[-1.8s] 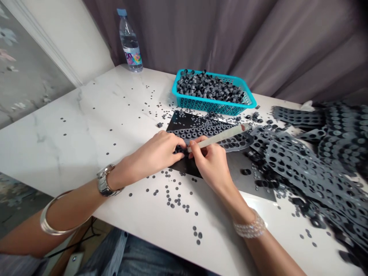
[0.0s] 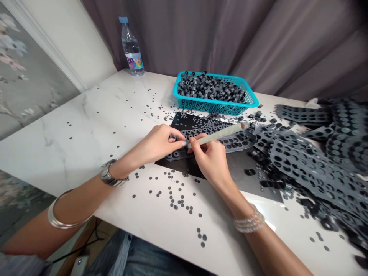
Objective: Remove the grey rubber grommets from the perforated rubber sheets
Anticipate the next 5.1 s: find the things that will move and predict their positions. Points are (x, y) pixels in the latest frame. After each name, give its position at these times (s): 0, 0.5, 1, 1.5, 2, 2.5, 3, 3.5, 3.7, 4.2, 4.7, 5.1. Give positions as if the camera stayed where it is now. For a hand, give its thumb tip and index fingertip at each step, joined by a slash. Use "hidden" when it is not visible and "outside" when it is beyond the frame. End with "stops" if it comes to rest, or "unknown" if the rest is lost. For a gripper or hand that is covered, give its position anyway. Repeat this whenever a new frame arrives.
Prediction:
long white pen-like tool: (217, 135) (214, 135) (244, 135) outside outside outside (222, 136) (210, 142) (209, 142) (222, 139) (210, 134) (206, 134)
handful of grey rubber grommets: (173, 138) (148, 113) (161, 134) hidden hidden hidden hidden hidden hidden hidden hidden hidden
left hand: (183, 142)/(187, 142) (170, 118)/(166, 118) (177, 122)/(176, 123) (269, 140)/(271, 147) (233, 41)/(228, 65) (226, 53)/(223, 57) (173, 149)/(178, 152) (178, 155)/(177, 159) (177, 153)/(176, 159) (170, 127)/(174, 126) (174, 144)/(177, 143) (174, 147)/(175, 151)
right hand: (192, 139)/(191, 150) (190, 140)/(189, 151) (213, 128)/(207, 138) (346, 103)/(323, 113) (363, 109)/(325, 118) (313, 115)/(286, 122) (197, 137)/(194, 152) (185, 145)/(184, 157) (184, 146)/(183, 158) (192, 138)/(189, 151) (185, 138)/(184, 151) (184, 140)/(182, 151)

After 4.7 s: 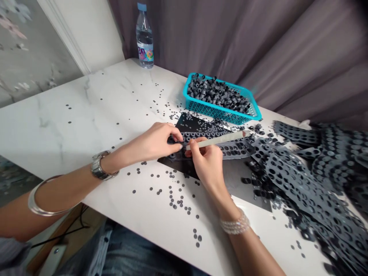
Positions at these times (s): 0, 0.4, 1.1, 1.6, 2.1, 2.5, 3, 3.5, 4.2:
long white pen-like tool: (216, 140) (212, 139) (223, 143) (213, 147) (209, 147) (207, 148) (220, 146) (208, 141) (206, 140)
handful of grey rubber grommets: (172, 140) (170, 139) (166, 135) (170, 142) (169, 139) (169, 137) (168, 134) (164, 135) (150, 120)
left hand: (179, 144)/(182, 143) (178, 148)/(179, 151) (179, 129)/(180, 128) (181, 137)/(183, 140) (178, 147)/(174, 151) (170, 155)/(167, 161) (177, 130)/(176, 129) (174, 130)/(172, 131) (168, 131)/(167, 133)
right hand: (191, 140)/(188, 153) (189, 142)/(185, 153) (196, 137)/(190, 151) (186, 148)/(182, 160) (184, 148)/(180, 160) (183, 149)/(178, 159) (191, 143)/(186, 155) (183, 141)/(180, 155) (182, 143)/(178, 154)

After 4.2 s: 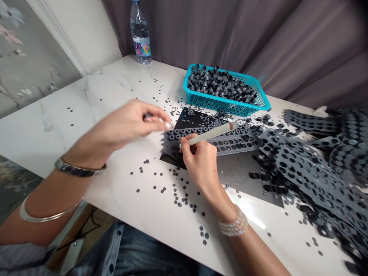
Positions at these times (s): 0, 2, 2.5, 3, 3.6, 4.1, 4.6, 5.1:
long white pen-like tool: (209, 135) (341, 145) outside (295, 135) (313, 139) (256, 124) (251, 120) (267, 131)
grey perforated rubber sheet: (209, 140) (213, 140) (208, 141) (183, 136) (169, 134) (168, 130) (171, 133) (171, 135)
left hand: (169, 128)/(168, 129) (171, 150)/(174, 156) (169, 137)/(167, 138) (164, 127)/(169, 117) (232, 145)/(240, 142) (215, 133)/(219, 133) (217, 129)/(215, 136) (217, 139)/(220, 142)
right hand: (184, 139)/(181, 150) (303, 118)/(285, 123) (329, 119)/(312, 123) (262, 123)/(254, 130) (276, 124)/(264, 129) (233, 123)/(227, 132) (229, 123)/(225, 133) (243, 128)/(235, 137)

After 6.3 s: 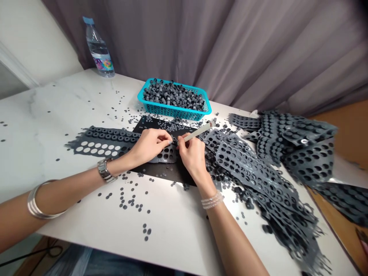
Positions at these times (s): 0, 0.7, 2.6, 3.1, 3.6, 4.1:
long white pen-like tool: (197, 133) (201, 132) (200, 136) (195, 139) (198, 138) (224, 133)
grey perforated rubber sheet: (127, 144) (127, 144) (133, 151) (133, 150) (130, 147) (130, 153)
left hand: (171, 141)/(171, 143) (175, 145)/(173, 144) (175, 142)/(175, 146) (173, 140)/(176, 145) (177, 117)/(180, 119) (175, 131)/(175, 133)
right hand: (180, 136)/(178, 144) (183, 134)/(181, 142) (178, 142)/(177, 145) (176, 142)/(174, 146) (178, 139)/(178, 144) (197, 127)/(195, 134)

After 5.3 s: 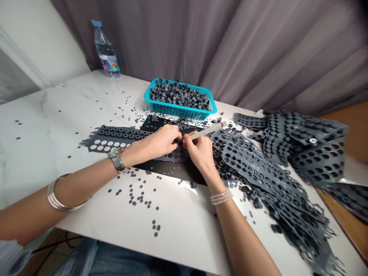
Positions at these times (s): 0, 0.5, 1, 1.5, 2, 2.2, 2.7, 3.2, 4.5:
left hand: (176, 143)/(180, 143) (177, 140)/(177, 145) (176, 139)/(177, 141) (173, 141)/(178, 144) (173, 140)/(177, 144) (172, 140)/(177, 144) (172, 141)/(176, 145) (170, 139)/(173, 141) (181, 136)/(181, 143)

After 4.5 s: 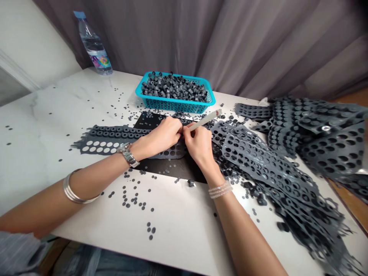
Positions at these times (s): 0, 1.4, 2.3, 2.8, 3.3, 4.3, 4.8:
long white pen-like tool: (203, 121) (201, 123) (200, 123) (224, 121) (210, 120) (198, 130) (195, 130)
grey perforated rubber sheet: (129, 140) (131, 134) (141, 143) (133, 137) (132, 134) (134, 146) (133, 145)
left hand: (178, 132)/(178, 139) (175, 132)/(178, 134) (164, 115)/(164, 116) (184, 130)/(185, 126) (172, 135)/(178, 134) (176, 133)/(175, 135) (177, 134)/(175, 135)
right hand: (186, 127)/(182, 132) (184, 126)/(181, 133) (183, 125)/(179, 132) (202, 115)/(196, 124) (187, 121)/(186, 128) (177, 131)/(177, 139) (178, 131)/(176, 137)

